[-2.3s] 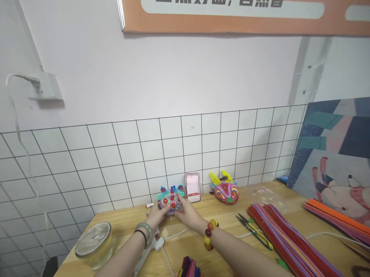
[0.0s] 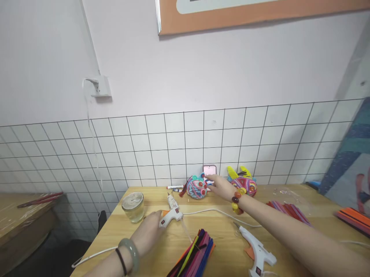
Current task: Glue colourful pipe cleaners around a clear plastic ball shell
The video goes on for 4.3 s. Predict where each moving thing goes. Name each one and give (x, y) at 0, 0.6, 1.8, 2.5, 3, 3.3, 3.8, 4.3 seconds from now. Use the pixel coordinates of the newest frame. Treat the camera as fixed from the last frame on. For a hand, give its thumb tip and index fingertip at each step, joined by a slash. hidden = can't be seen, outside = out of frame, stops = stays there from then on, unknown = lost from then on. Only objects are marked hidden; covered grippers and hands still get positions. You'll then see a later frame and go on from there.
turquoise and red pipe-cleaner ornament: (197, 187) (194, 189) (190, 183) stops
right hand: (203, 185)/(202, 180) (196, 194)/(194, 187) (286, 256)/(263, 234) outside outside outside outside/(287, 276) outside

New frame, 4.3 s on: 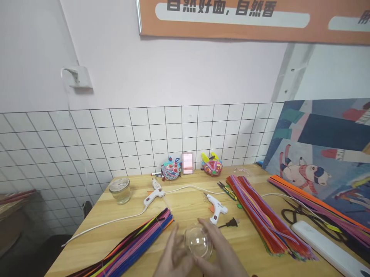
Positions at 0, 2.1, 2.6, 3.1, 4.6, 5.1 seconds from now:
blue, pink and black pipe cleaner bundle: (127, 250) (127, 250) (127, 250) (123, 239) (181, 213) (183, 235)
red and lilac pipe cleaner bundle: (263, 215) (255, 207) (259, 213) stops
right hand: (200, 253)/(198, 220) (254, 214)/(251, 207) (168, 231)/(161, 223) (145, 233)/(137, 222) (202, 241)/(179, 214) (201, 250)/(182, 225)

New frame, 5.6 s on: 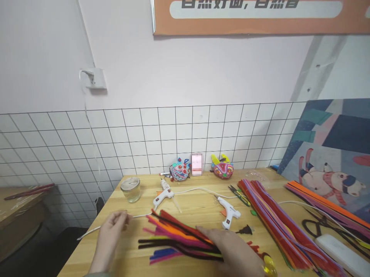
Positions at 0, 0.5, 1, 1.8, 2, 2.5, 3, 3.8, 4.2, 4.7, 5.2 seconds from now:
blue, pink and black pipe cleaner bundle: (194, 243) (228, 219) (209, 222) (199, 217) (193, 214) (183, 199) (194, 203) (191, 209) (192, 212) (178, 208) (181, 209)
red and lilac pipe cleaner bundle: (277, 223) (277, 223) (277, 223) (277, 223) (277, 223) (298, 211) (320, 203) (310, 197) stops
left hand: (129, 212)/(126, 216) (142, 230)/(144, 229) (215, 222)/(218, 213) (190, 200)/(202, 200) (198, 208)/(196, 204) (190, 201)/(186, 197) (200, 203)/(198, 207) (196, 203)/(198, 209) (185, 196)/(200, 194) (180, 194)/(178, 194) (184, 196)/(184, 197)
right hand: (219, 258)/(196, 227) (223, 224)/(218, 204) (219, 242)/(210, 217) (218, 257)/(217, 258) (240, 216)/(237, 206) (296, 212)/(291, 195) (288, 192)/(287, 186) (207, 254)/(213, 251) (211, 244)/(216, 250) unknown

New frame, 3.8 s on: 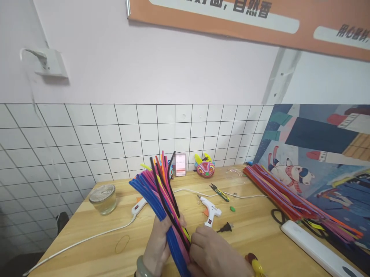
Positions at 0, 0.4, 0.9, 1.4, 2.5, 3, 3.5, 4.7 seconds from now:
clear plastic ball shell: (205, 243) (205, 243) (205, 243) (205, 243) (205, 243) (207, 244) (206, 239) (180, 209)
blue, pink and black pipe cleaner bundle: (170, 219) (171, 224) (155, 222) (158, 222) (240, 219) (270, 239) (251, 216) (251, 216)
left hand: (175, 214)/(178, 218) (162, 207)/(180, 201) (159, 203)/(157, 203) (164, 204)/(164, 205) unknown
right hand: (188, 266)/(194, 262) (192, 255)/(197, 262) unknown

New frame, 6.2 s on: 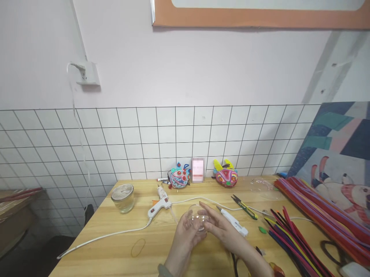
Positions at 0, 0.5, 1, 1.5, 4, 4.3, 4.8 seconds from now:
clear plastic ball shell: (198, 219) (188, 215) (185, 215) (176, 210) (135, 228) (144, 238) (138, 241)
white glue gun with white cord: (161, 202) (161, 202) (161, 202) (161, 202) (161, 202) (159, 210) (161, 207)
left hand: (200, 217)/(198, 211) (186, 210)/(189, 212) (180, 208)/(188, 215) (173, 206)/(179, 210) (122, 222)/(133, 224) (138, 222)/(146, 226) (128, 229)/(141, 242)
right hand: (205, 222)/(197, 203) (223, 206)/(218, 197) (235, 232)/(244, 248) (222, 241)/(231, 256) (157, 199)/(158, 196) (155, 217)/(152, 224) (155, 204)/(149, 211)

